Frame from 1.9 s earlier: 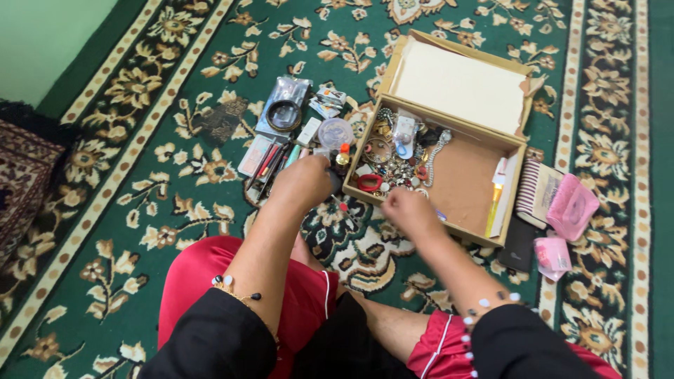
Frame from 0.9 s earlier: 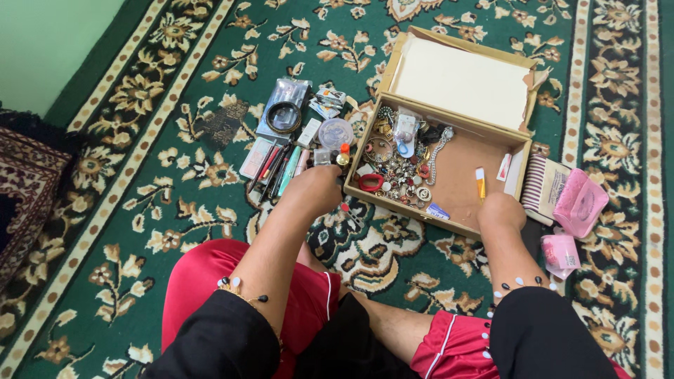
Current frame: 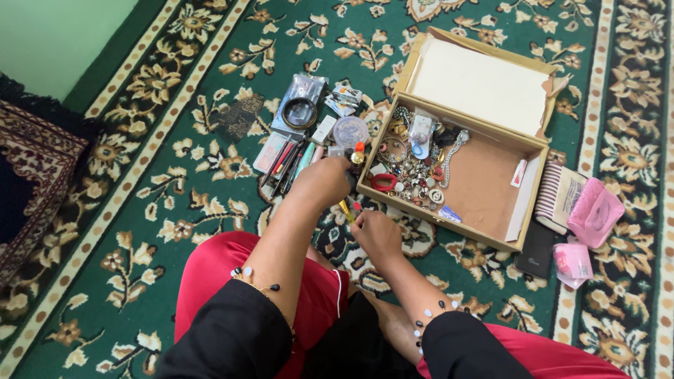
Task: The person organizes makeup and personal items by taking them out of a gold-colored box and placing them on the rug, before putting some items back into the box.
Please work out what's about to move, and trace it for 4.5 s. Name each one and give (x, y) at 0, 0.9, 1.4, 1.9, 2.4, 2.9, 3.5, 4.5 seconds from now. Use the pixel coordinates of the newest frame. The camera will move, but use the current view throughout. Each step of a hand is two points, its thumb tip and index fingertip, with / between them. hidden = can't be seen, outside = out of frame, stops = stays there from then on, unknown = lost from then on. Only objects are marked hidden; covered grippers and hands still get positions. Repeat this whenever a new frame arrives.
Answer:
small white and red tube: (519, 173) (516, 163) (489, 168) (421, 169) (369, 204) (370, 211) stops
left hand: (340, 179)/(345, 172) (349, 195)/(352, 186) (346, 190)/(349, 182) (345, 190)/(348, 183) (351, 188)/(349, 184) (351, 194)/(350, 188) (399, 169)/(401, 163) (400, 142)/(393, 150)
right hand: (353, 225)/(359, 226) (487, 181)/(504, 163) (482, 175)/(499, 165) (423, 175)/(423, 170) (373, 214)/(376, 210) (385, 215)/(382, 213) (434, 216)/(433, 205) (427, 215)/(430, 209)

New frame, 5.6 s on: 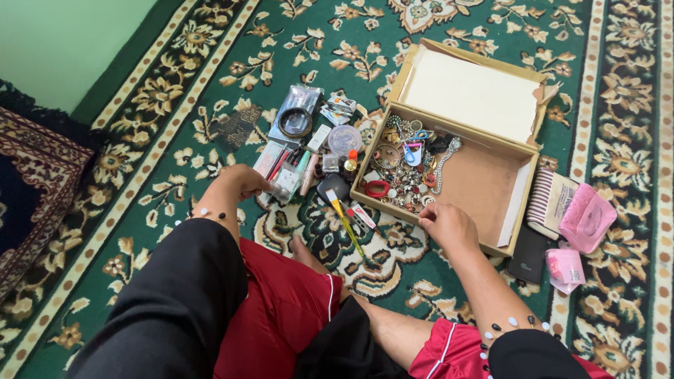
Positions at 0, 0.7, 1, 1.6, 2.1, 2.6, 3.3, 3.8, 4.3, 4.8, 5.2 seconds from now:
small clear plastic packet: (285, 182) (296, 196) stops
small blue-handled scissors: (415, 143) (415, 143) (415, 143) (415, 143) (415, 143) (415, 143) (420, 152) (342, 206) (300, 199) (307, 204) (307, 204)
gold cardboard box with lid: (451, 165) (451, 165) (451, 165) (445, 161) (451, 153) (442, 154) stops
left hand: (274, 189)/(255, 195) (287, 194)/(289, 191) (292, 187)/(288, 182) (385, 242)/(382, 242) (398, 254)/(400, 249) (402, 241)/(404, 230) (393, 236)/(396, 228) (392, 269)/(391, 262) (391, 277)/(391, 267) (386, 255)/(385, 248) (354, 219)/(357, 211)
right hand: (421, 222)/(423, 218) (421, 221)/(422, 218) (421, 222)/(422, 217) (425, 222)/(434, 223) (432, 213)/(441, 214) (414, 155)/(418, 153) (415, 162)/(416, 162) (353, 224)/(354, 223) (315, 215)/(314, 211) (390, 196)/(389, 193) (427, 142)/(425, 138)

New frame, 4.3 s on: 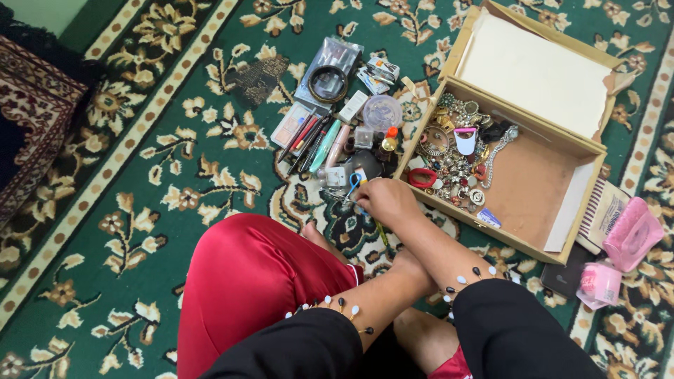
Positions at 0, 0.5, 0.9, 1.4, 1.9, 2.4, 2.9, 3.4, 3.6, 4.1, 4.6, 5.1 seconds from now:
small blue-handled scissors: (353, 189) (366, 203) stops
round metal ring brooch: hidden hidden hidden hidden (486, 129) (499, 122) (467, 219) (534, 268) (520, 253) (519, 252) (441, 248) (421, 235)
left hand: (431, 281)/(429, 269) (428, 258)/(427, 249) (408, 219)/(412, 210) (385, 192)/(389, 187) (379, 188)/(384, 182) (378, 187)/(384, 183) (377, 188)/(386, 183) (379, 198)/(392, 193) (386, 222)/(403, 214) (386, 221)/(402, 196) (384, 205)/(389, 206) (361, 162)/(373, 160)
right hand: (360, 205)/(358, 200) (451, 199)/(448, 194) (498, 140)/(494, 135) (481, 125)/(492, 126) (483, 136)/(496, 133) (500, 131)/(504, 129) (477, 225)/(475, 223) (543, 274)/(540, 273) (530, 261)/(525, 257) (527, 259)/(524, 256) (448, 253)/(449, 248) (442, 239)/(438, 234)

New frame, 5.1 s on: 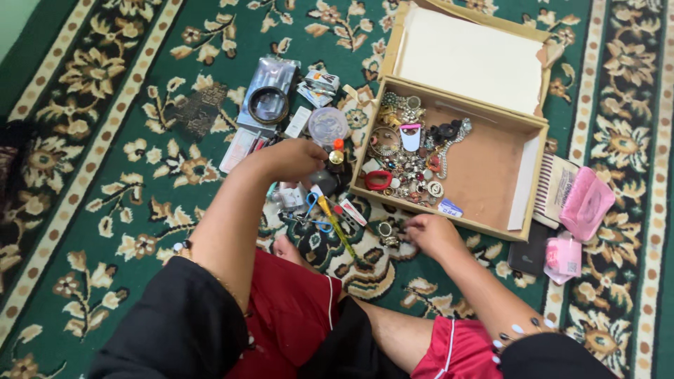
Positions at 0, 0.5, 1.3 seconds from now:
round metal ring brooch: (414, 103) (414, 103) (445, 104)
right hand: (407, 229)/(403, 225) (428, 125)/(429, 122) (450, 110)/(451, 110)

